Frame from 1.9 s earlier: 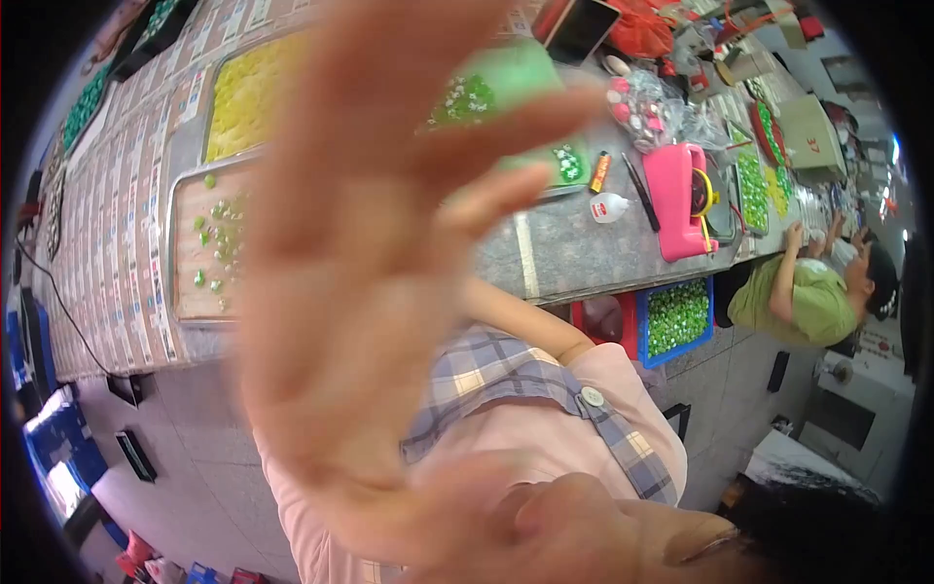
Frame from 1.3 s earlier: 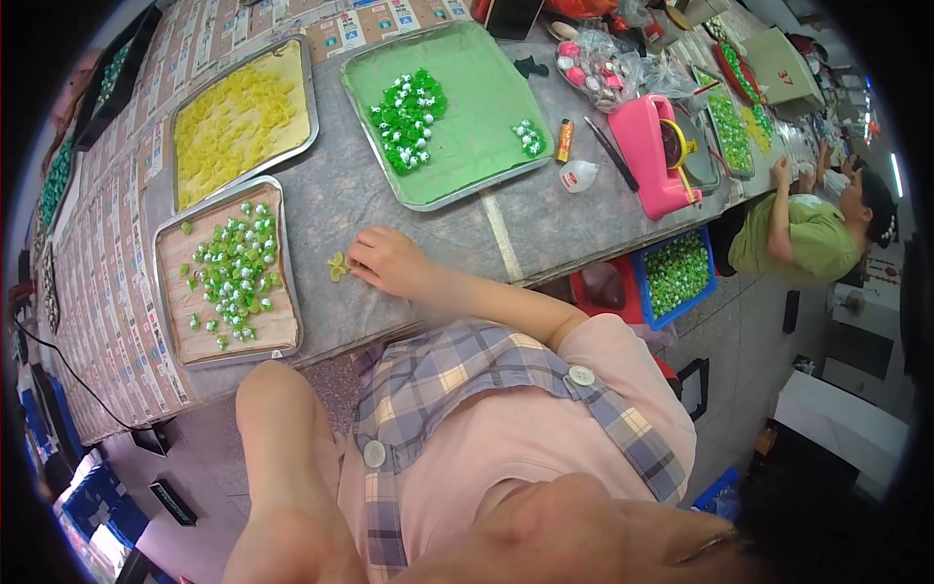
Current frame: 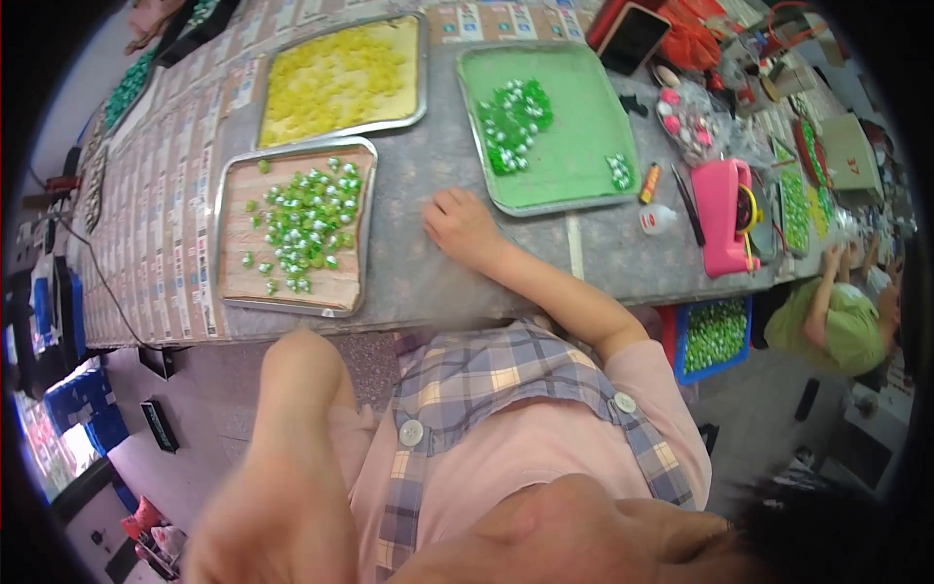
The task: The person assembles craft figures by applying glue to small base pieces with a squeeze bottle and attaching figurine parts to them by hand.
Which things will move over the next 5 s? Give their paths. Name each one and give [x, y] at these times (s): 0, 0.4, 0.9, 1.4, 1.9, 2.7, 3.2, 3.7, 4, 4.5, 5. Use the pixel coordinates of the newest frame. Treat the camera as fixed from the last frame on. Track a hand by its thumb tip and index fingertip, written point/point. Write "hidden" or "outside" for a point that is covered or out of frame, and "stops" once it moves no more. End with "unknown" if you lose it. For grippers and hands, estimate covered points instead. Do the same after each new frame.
white squeeze glue bottle: [657, 220] [657, 220] [657, 220] [657, 220] [657, 220] [657, 220] [657, 220] [657, 220] [657, 220] [657, 216] [594, 239]
handful of yellow base pieces: hidden hidden [401, 68] [362, 65] [447, 200] stops
yellow cup-shaped base piece: hidden hidden hidden hidden hidden hidden [492, 229] [494, 217] [469, 211] [490, 219] [489, 223]
left hand: [351, 575]/outside [415, 73]/[403, 43] [419, 69]/[405, 63] [377, 51]/[376, 70] [447, 191]/[436, 188] [423, 203]/[423, 185] [495, 238]/[497, 212] [499, 227]/[499, 202] [463, 213]/[471, 194] [479, 216]/[493, 205] [477, 222]/[493, 204]
right hand: [428, 228]/[432, 220] [435, 222]/[441, 211] [436, 224]/[441, 212] [433, 223]/[439, 213] [463, 186]/[458, 170] [476, 234]/[481, 227] [510, 238]/[499, 227] [524, 240]/[515, 214] [689, 226]/[715, 228] [645, 211]/[655, 201] [581, 252]/[612, 222]

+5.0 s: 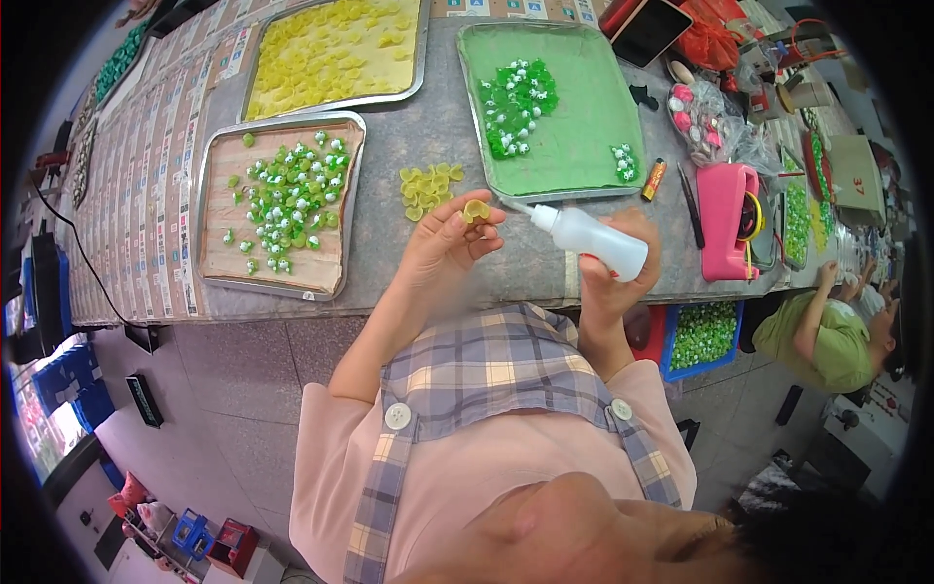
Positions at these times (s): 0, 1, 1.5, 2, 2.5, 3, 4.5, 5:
white squeeze glue bottle: [591, 241] [566, 252] [571, 245] [565, 241] [562, 244] [667, 190] [664, 219] [664, 219]
right hand: [576, 253]/[611, 221] [538, 260]/[580, 239] [550, 248]/[588, 231] [542, 246]/[579, 228] [538, 248]/[573, 232] [662, 192]/[670, 180] [515, 205]/[509, 192] [508, 215]/[515, 207]

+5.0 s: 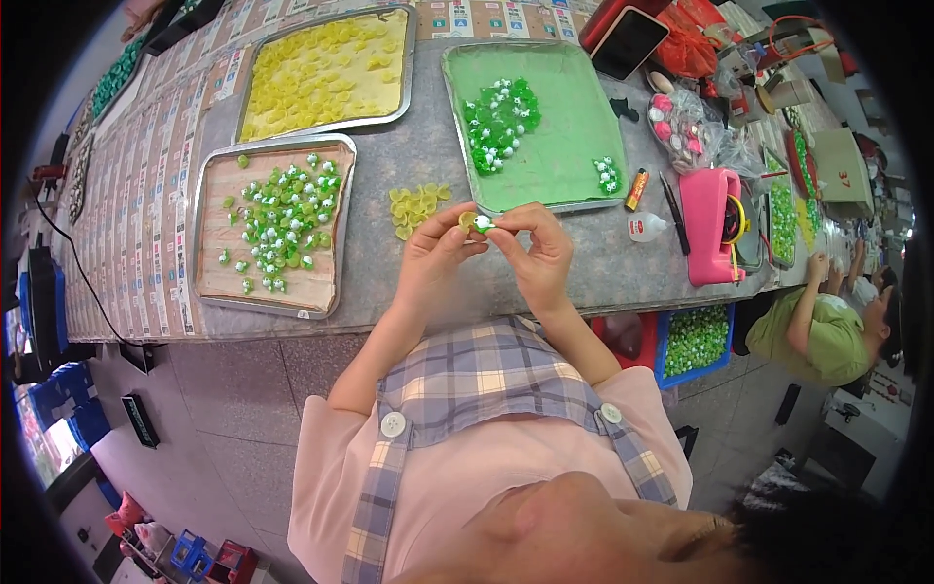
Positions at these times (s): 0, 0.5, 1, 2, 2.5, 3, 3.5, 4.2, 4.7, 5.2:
yellow cup-shaped base piece: [468, 220] [467, 229] [469, 238] [481, 242] [481, 242] [482, 241] [484, 241] [429, 219] hidden hidden
green and white figurine part: [483, 223] [468, 225] [473, 238] [476, 239] [476, 237] [478, 238] [483, 238] [427, 217] hidden hidden
left hand: [458, 225]/[469, 203] [462, 232]/[472, 209] [464, 239]/[463, 222] [473, 246]/[469, 225] [472, 242]/[472, 226] [475, 245]/[469, 226] [483, 250]/[478, 222] [422, 222]/[420, 203] [294, 159]/[288, 151] [397, 197]/[398, 184]
right hand: [494, 231]/[500, 223] [480, 240]/[486, 232] [481, 248]/[484, 222] [483, 259]/[489, 230] [477, 261]/[493, 235] [478, 260]/[494, 237] [496, 243]/[487, 238] [479, 238]/[473, 231] [490, 237]/[486, 230] [504, 236]/[501, 229]

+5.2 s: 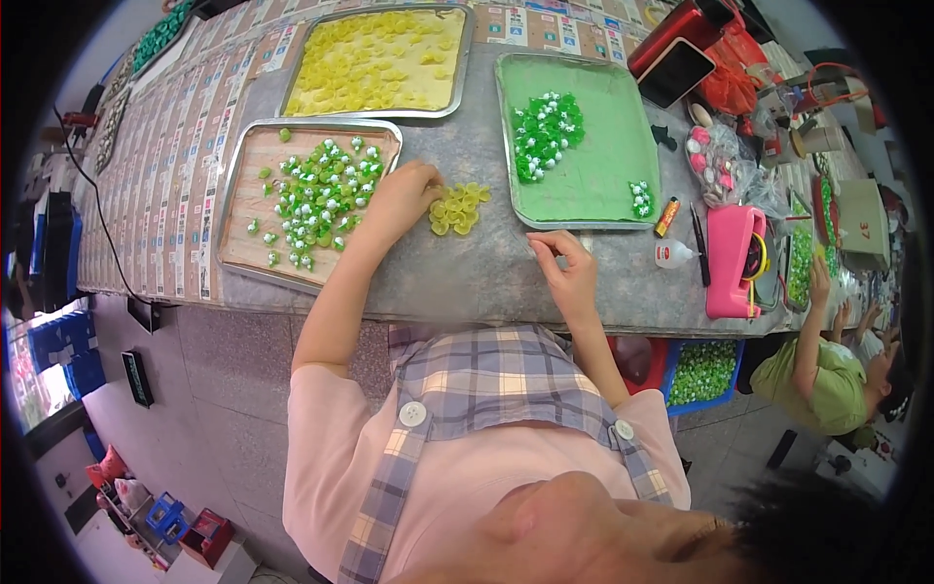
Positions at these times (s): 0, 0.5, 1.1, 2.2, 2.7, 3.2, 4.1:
white squeeze glue bottle: [673, 254] [673, 254] [673, 254] [673, 254] [673, 254] [673, 254] [589, 232]
yellow cup-shaped base piece: hidden [496, 242] [498, 237] [513, 231] [502, 234] [483, 217] [512, 235]
left hand: [435, 191]/[437, 179] [494, 241]/[501, 198] [502, 222]/[503, 201] [518, 242]/[517, 213] [491, 235]/[505, 218] [467, 215]/[487, 196] [503, 237]/[519, 214]
right hand: [536, 244]/[534, 237] [509, 246]/[497, 232] [510, 243]/[512, 225] [520, 242]/[523, 229] [556, 256]/[550, 239] [685, 261]/[708, 259] [586, 249]/[587, 213]

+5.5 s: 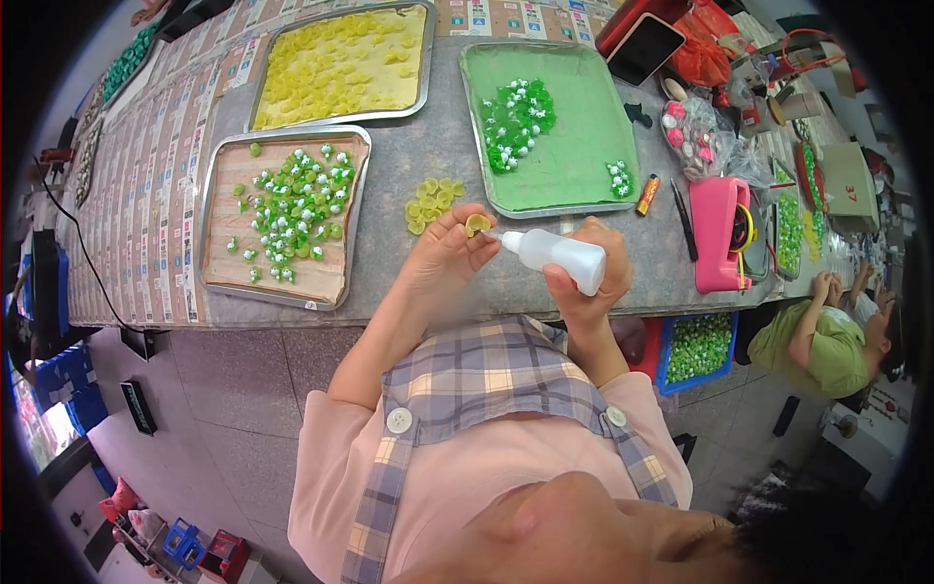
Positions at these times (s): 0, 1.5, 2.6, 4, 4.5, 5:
white squeeze glue bottle: [558, 257] [559, 251] [660, 236] stops
right hand: [533, 261]/[572, 239] [532, 250]/[569, 235] [663, 223]/[685, 223] [505, 238]/[497, 223] [506, 243]/[502, 231] [495, 245]/[504, 215]

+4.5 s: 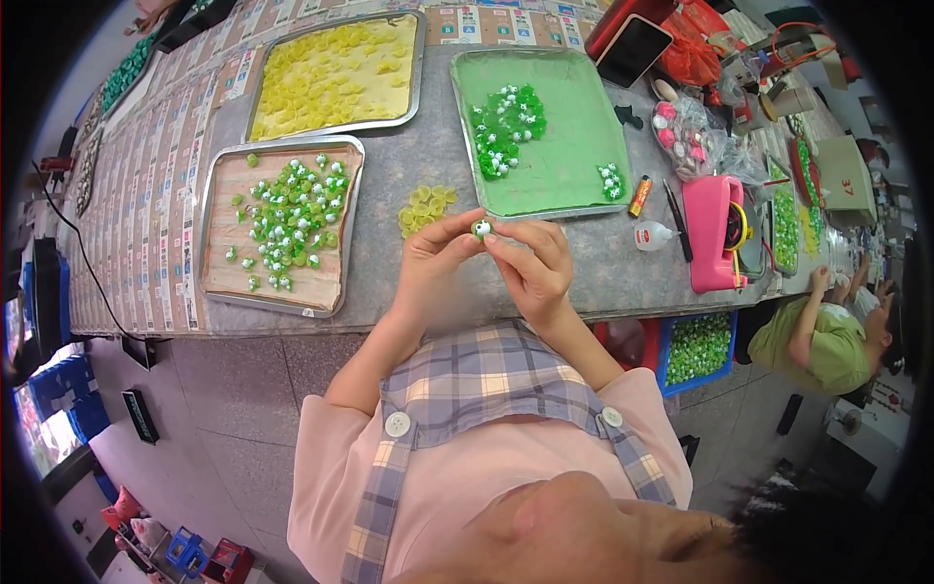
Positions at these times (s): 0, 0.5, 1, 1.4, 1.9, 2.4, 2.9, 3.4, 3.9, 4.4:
yellow cup-shaped base piece: [480, 231] [479, 236] [478, 236] [478, 235] [476, 232] [484, 239] [458, 236] [327, 263] stops
green and white figurine part: [482, 228] [476, 233] [475, 233] [476, 232] [476, 231] [484, 236] [457, 233] [328, 262] stops
yellow cup-shaped base piece: hidden hidden hidden hidden hidden hidden hidden hidden [413, 228] [442, 235]
left hand: [474, 237]/[478, 212] [474, 238]/[478, 213] [472, 238]/[477, 216] [472, 236]/[476, 215] [475, 238]/[480, 214] [465, 231]/[482, 214] [462, 238]/[464, 215] [333, 266]/[329, 254] [378, 242]/[373, 224] [449, 244]/[445, 218]
right hand: [497, 249]/[492, 236] [486, 251]/[494, 221] [484, 252]/[488, 227] [484, 252]/[490, 224] [480, 257]/[489, 228] [483, 257]/[493, 225] [470, 255]/[475, 224] [467, 234]/[468, 214] [422, 237]/[424, 228] [505, 234]/[497, 229]

